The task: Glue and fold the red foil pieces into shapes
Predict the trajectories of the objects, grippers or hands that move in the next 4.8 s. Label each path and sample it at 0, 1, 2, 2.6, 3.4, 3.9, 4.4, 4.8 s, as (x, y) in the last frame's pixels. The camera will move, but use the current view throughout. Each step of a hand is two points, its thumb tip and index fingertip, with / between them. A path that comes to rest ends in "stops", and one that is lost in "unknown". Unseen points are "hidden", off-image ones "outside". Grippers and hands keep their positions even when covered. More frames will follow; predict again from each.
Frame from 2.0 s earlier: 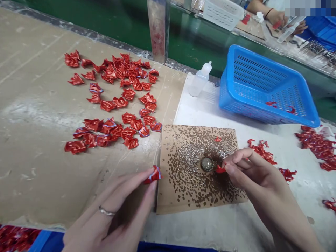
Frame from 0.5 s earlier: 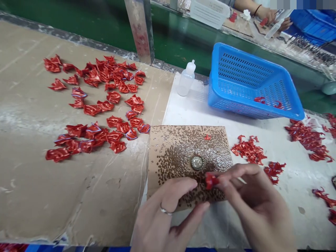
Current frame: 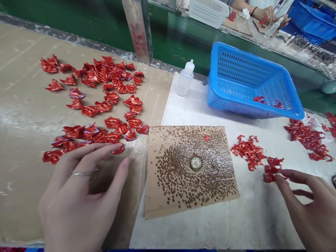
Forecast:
large red foil piece with blue stripe: (119, 148) (114, 177) (117, 181) (121, 177) (133, 172) (161, 180) (191, 184) (187, 181)
small red foil piece: hidden hidden (242, 171) (241, 174) (199, 164) (209, 172) (205, 183) (220, 170)
left hand: (123, 157)/(114, 144) (113, 182)/(115, 169) (116, 189)/(115, 177) (121, 178)/(128, 167) (129, 178)/(134, 167) (154, 189)/(159, 175) (181, 190)/(186, 192) (194, 202)/(181, 193)

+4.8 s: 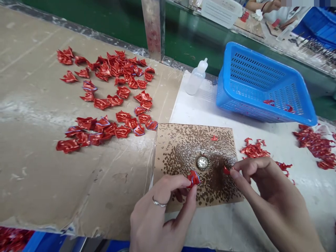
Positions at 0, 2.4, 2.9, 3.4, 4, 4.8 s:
large red foil piece with blue stripe: (193, 179) hidden hidden (278, 142) stops
large red foil piece with blue stripe: (67, 146) hidden hidden hidden (143, 171) (154, 180)
small red foil piece: hidden hidden hidden (255, 176) (220, 167) (212, 165)
right hand: (233, 170)/(245, 181) (251, 141)/(242, 143) (272, 146)/(264, 149) (261, 184)/(252, 176) (223, 168)/(221, 164) (213, 163)/(211, 161)

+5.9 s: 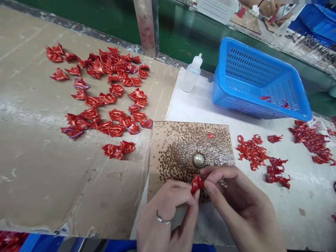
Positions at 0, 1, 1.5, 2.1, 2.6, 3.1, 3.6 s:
large red foil piece with blue stripe: (196, 184) (275, 144) stops
large red foil piece with blue stripe: (119, 153) (119, 154) (122, 166) (126, 179) (154, 180) (176, 181) (194, 182)
small red foil piece: hidden hidden (241, 140) (223, 153) (205, 158) (201, 160) (216, 181)
left hand: (188, 193)/(194, 210) (125, 155)/(121, 140) unknown
right hand: (206, 181)/(206, 186) (271, 139)/(270, 142) (240, 135)/(239, 138) (224, 154)/(222, 150) (210, 157)/(202, 157) (207, 159)/(207, 162) (218, 174)/(229, 178)

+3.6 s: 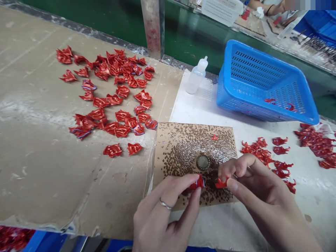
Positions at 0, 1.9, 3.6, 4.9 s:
large red foil piece with blue stripe: (197, 183) (293, 158) stops
large red foil piece with blue stripe: (113, 150) (113, 150) (140, 164) (197, 185)
small red foil piece: hidden hidden (233, 148) (221, 183)
left hand: (189, 188)/(198, 180) (128, 155)/(118, 138) (134, 172)/(132, 157) (190, 188)/(201, 181)
right hand: (223, 176)/(234, 181) (298, 150)/(303, 154) (235, 148)/(234, 144) (224, 175)/(238, 181)

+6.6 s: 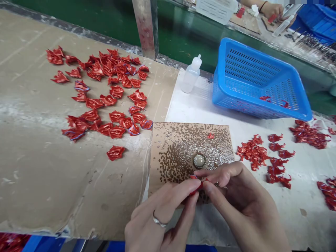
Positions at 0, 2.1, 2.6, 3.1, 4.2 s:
large red foil piece with blue stripe: (195, 185) hidden (263, 129) stops
large red foil piece with blue stripe: (116, 153) (117, 156) hidden hidden (197, 182)
small red foil piece: hidden hidden (229, 155) (202, 162) (206, 183)
left hand: (189, 192)/(201, 184) (119, 158)/(120, 148) unknown
right hand: (205, 183)/(217, 192) (256, 138)/(251, 138) (229, 156)/(220, 146) (207, 159)/(201, 157) (212, 180)/(223, 189)

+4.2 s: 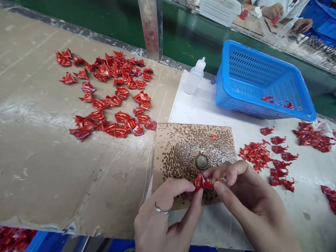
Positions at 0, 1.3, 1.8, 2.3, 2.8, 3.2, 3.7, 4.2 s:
large red foil piece with blue stripe: (200, 183) (249, 133) stops
large red foil piece with blue stripe: (150, 125) (150, 125) (152, 126) (142, 159) (148, 163) (135, 168) (137, 166) hidden
large red foil piece with blue stripe: (138, 130) (138, 130) (132, 139) (128, 146) stops
small red foil piece: hidden hidden hidden (249, 168) (241, 167) (234, 167) (225, 166) (206, 163)
left hand: (192, 187)/(197, 187) (139, 150)/(139, 135) (144, 145)/(156, 131) (137, 165)/(144, 152) (144, 169)/(153, 151) (130, 171)/(143, 159) (128, 173)/(141, 160) unknown
right hand: (215, 181)/(226, 190) (258, 132)/(263, 133) (247, 163)/(240, 162) (256, 171)/(248, 170) (252, 171)/(242, 168) (250, 175)/(240, 169) (230, 165)/(226, 165) (212, 163)/(214, 167)

